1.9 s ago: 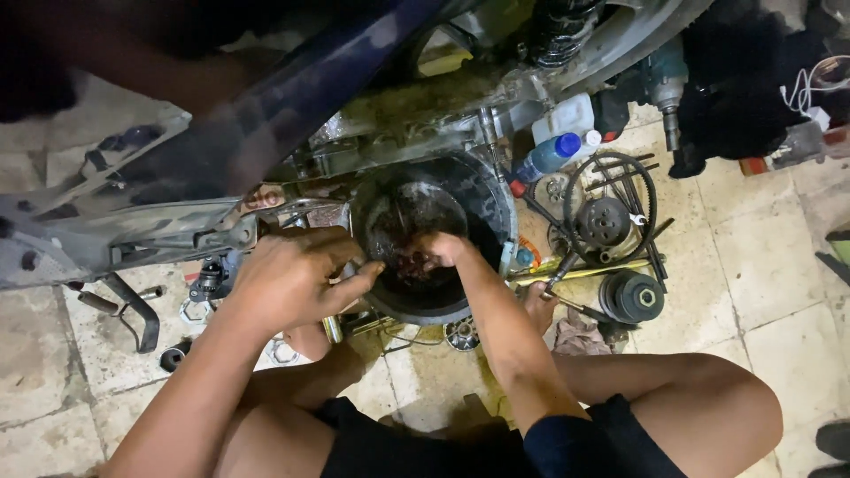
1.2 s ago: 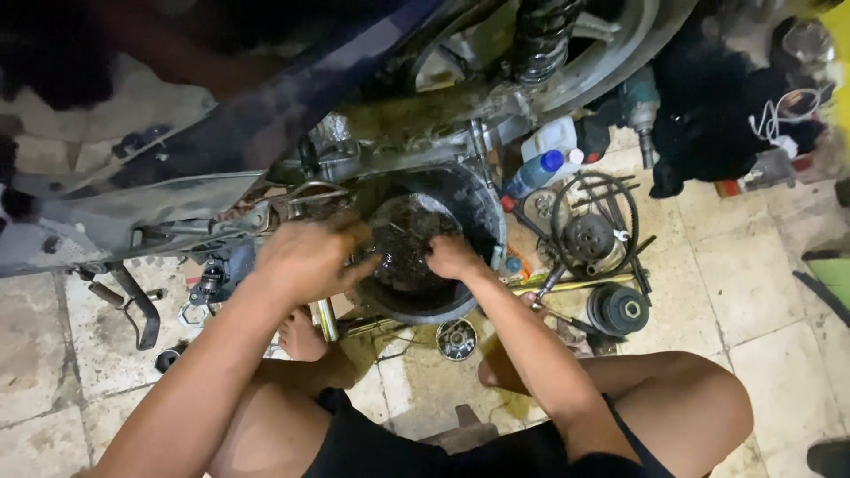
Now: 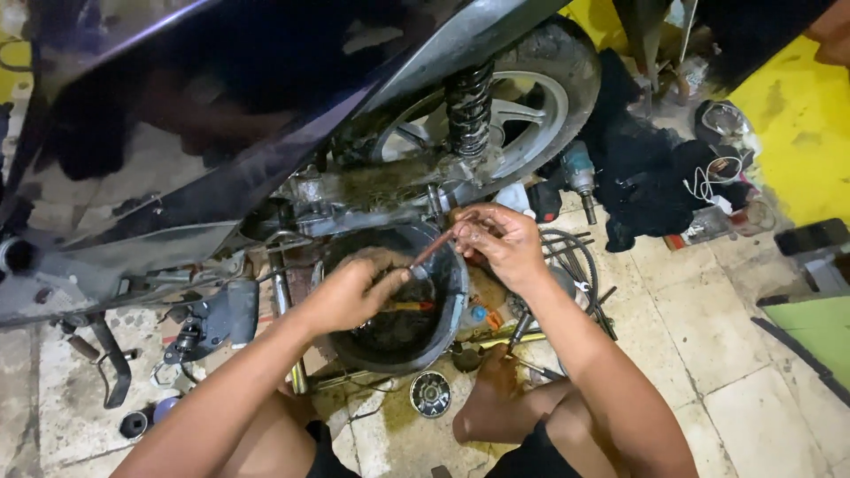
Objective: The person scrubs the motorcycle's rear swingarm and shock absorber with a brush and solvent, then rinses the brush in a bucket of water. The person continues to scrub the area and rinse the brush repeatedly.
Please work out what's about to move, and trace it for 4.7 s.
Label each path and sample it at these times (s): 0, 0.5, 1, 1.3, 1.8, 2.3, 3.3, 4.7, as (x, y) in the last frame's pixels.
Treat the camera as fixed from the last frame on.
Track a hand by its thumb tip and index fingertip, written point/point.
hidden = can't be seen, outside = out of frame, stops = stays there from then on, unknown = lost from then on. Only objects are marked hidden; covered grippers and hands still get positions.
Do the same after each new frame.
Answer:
red-handled toothbrush: (433, 247) (437, 237) (399, 216) (407, 214) (398, 238) (401, 248) (449, 181) (450, 178)
left hand: (407, 276)/(410, 276) (430, 270)/(427, 259) (408, 238)/(407, 233) (404, 235)/(407, 235) (405, 252)/(404, 267) (409, 255)/(410, 284) (340, 227)/(332, 224) (341, 215)/(316, 241)
right hand: (459, 232)/(459, 220) (428, 258)/(434, 235) (412, 265)/(417, 263) (417, 262)/(411, 275) (424, 270)/(417, 282) (411, 291)/(420, 283) (457, 202)/(451, 191) (448, 199)/(442, 178)

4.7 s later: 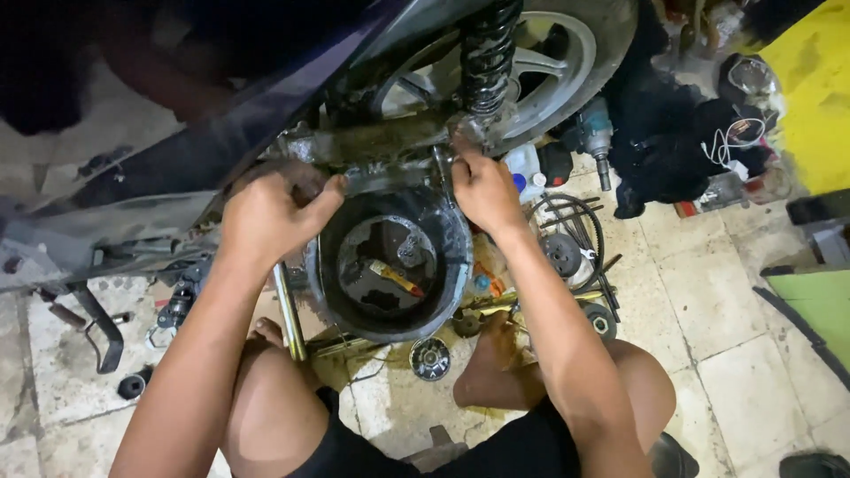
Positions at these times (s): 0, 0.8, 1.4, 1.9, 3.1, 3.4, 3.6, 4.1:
red-handled toothbrush: (461, 141) (458, 139) (460, 144) (458, 140) (468, 124) (471, 122) (475, 129) (470, 130)
left hand: (337, 184)/(310, 213) (340, 206)/(327, 215) (345, 207)/(323, 218) (347, 205)/(320, 225) (345, 207)/(326, 219) (343, 206)/(321, 222) stops
right hand: (458, 166)/(450, 140) (455, 168)/(450, 147) (457, 166)/(450, 142) (455, 167)/(451, 144) (470, 137)/(471, 144) (474, 133)/(470, 140) (476, 137)/(474, 141) (478, 147)/(476, 148)

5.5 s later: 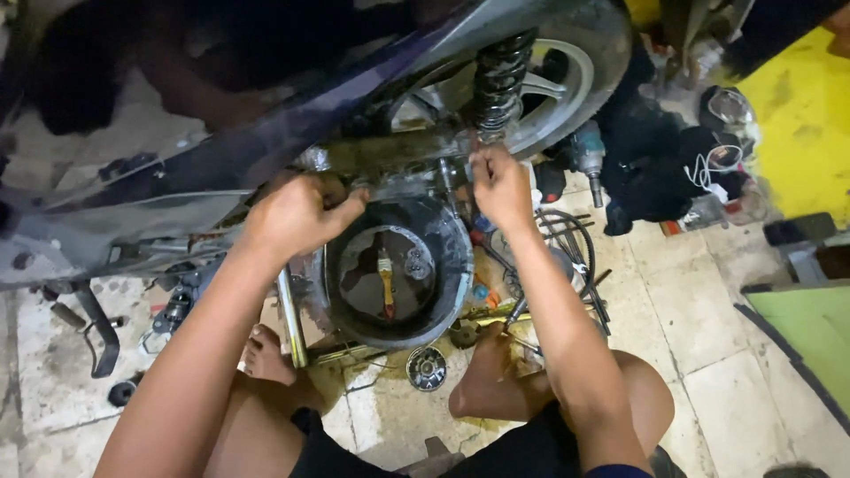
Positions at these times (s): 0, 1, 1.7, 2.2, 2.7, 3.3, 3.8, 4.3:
red-handled toothbrush: (475, 143) (479, 157) (450, 168) (444, 176) (447, 164) (445, 159) (447, 162) (443, 147)
right hand: (478, 161)/(472, 163) (480, 171)/(481, 167) (450, 178)/(447, 175) (460, 182)/(449, 175) (453, 189)/(446, 165) (435, 184)/(442, 160) (459, 171)/(451, 155) (434, 167)/(436, 166)

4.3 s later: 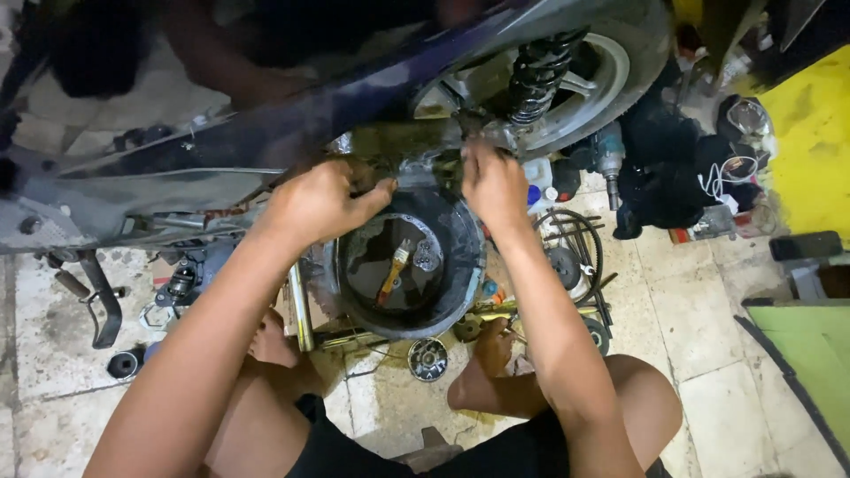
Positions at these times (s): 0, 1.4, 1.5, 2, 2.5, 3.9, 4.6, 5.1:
red-handled toothbrush: (469, 137) (472, 138) (470, 140) (471, 138) (460, 137) (440, 145) (423, 147) (432, 134)
left hand: (388, 192)/(352, 201) (391, 192)/(361, 200) (389, 191)/(358, 198) (386, 189)/(355, 210) (390, 199)/(359, 208) (373, 208)/(363, 190) (377, 202)/(358, 197) (377, 196)/(354, 206)
right hand: (458, 157)/(459, 156) (475, 174)/(471, 156) (474, 172)/(469, 159) (479, 162)/(472, 148) (452, 179)/(451, 167) (448, 166)/(443, 156) (434, 159)/(427, 157) (441, 164)/(435, 157)

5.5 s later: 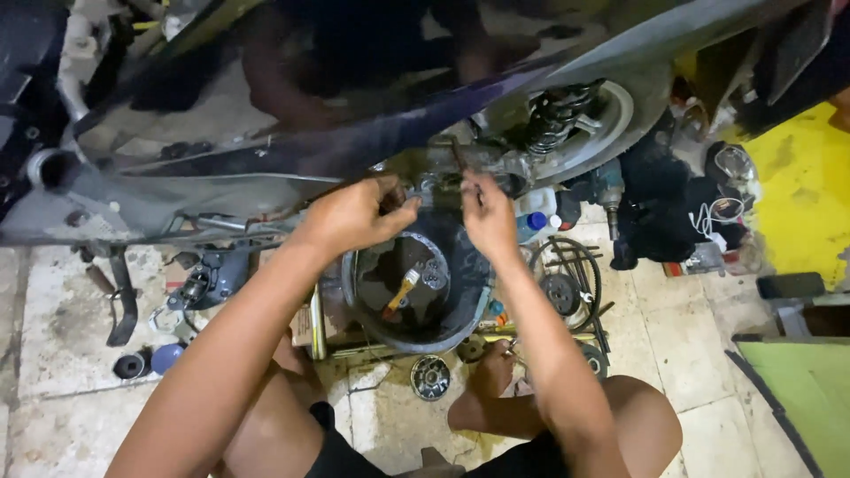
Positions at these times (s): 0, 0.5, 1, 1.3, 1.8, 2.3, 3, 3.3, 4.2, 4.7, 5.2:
red-handled toothbrush: (461, 159) (454, 159) (432, 169) (424, 166) (430, 159) (447, 170) (444, 162) (448, 163) (469, 160) (478, 174) (467, 164)
left hand: (415, 210)/(392, 213) (417, 212)/(397, 211) (392, 234)/(370, 194) (378, 241)/(352, 202) (372, 236)/(354, 202) (370, 235)/(351, 201) (375, 235)/(350, 200) (373, 237)/(350, 206) (379, 237)/(345, 228) (378, 236)/(344, 223) (376, 237)/(348, 220)
right hand: (469, 183)/(460, 182) (455, 187)/(458, 184) (438, 194)/(439, 195) (430, 191)/(430, 197) (428, 181)/(431, 188) (441, 198)/(441, 198) (446, 184)/(444, 184) (444, 190)/(446, 187) (475, 181)/(473, 179) (480, 191)/(480, 186) (465, 197)/(465, 192)

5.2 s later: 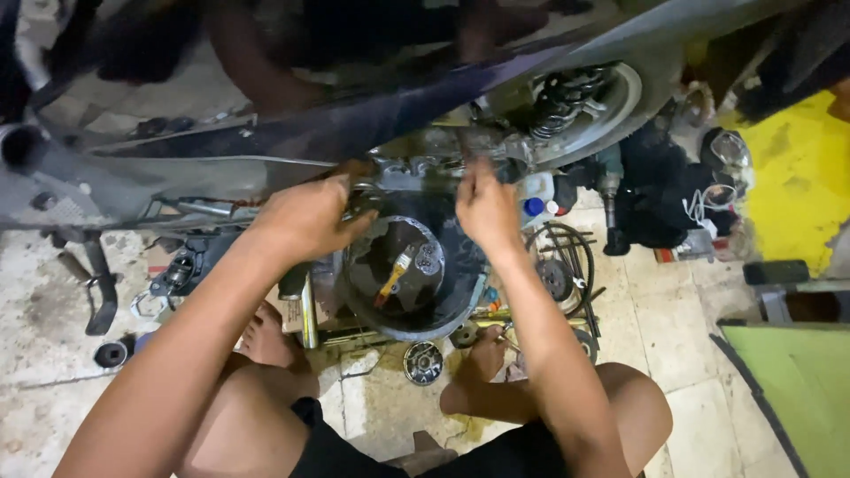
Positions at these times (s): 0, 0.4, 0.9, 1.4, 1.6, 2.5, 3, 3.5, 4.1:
red-handled toothbrush: (466, 147) (483, 144) (470, 149) (491, 156) (478, 153) (425, 163) (431, 155) (434, 148) (425, 163)
left hand: (370, 226)/(340, 208) (371, 229)/(337, 212) (373, 222)/(333, 209) (373, 221)/(348, 182) (374, 225)/(337, 210) (368, 231)/(343, 201) stops
right hand: (464, 183)/(463, 177) (475, 178)/(475, 172) (466, 178)/(471, 165) (483, 175)/(488, 165) (473, 183)/(471, 172) (425, 178)/(424, 179) (440, 174)/(438, 173) (448, 168)/(447, 165) (425, 191)/(428, 182)

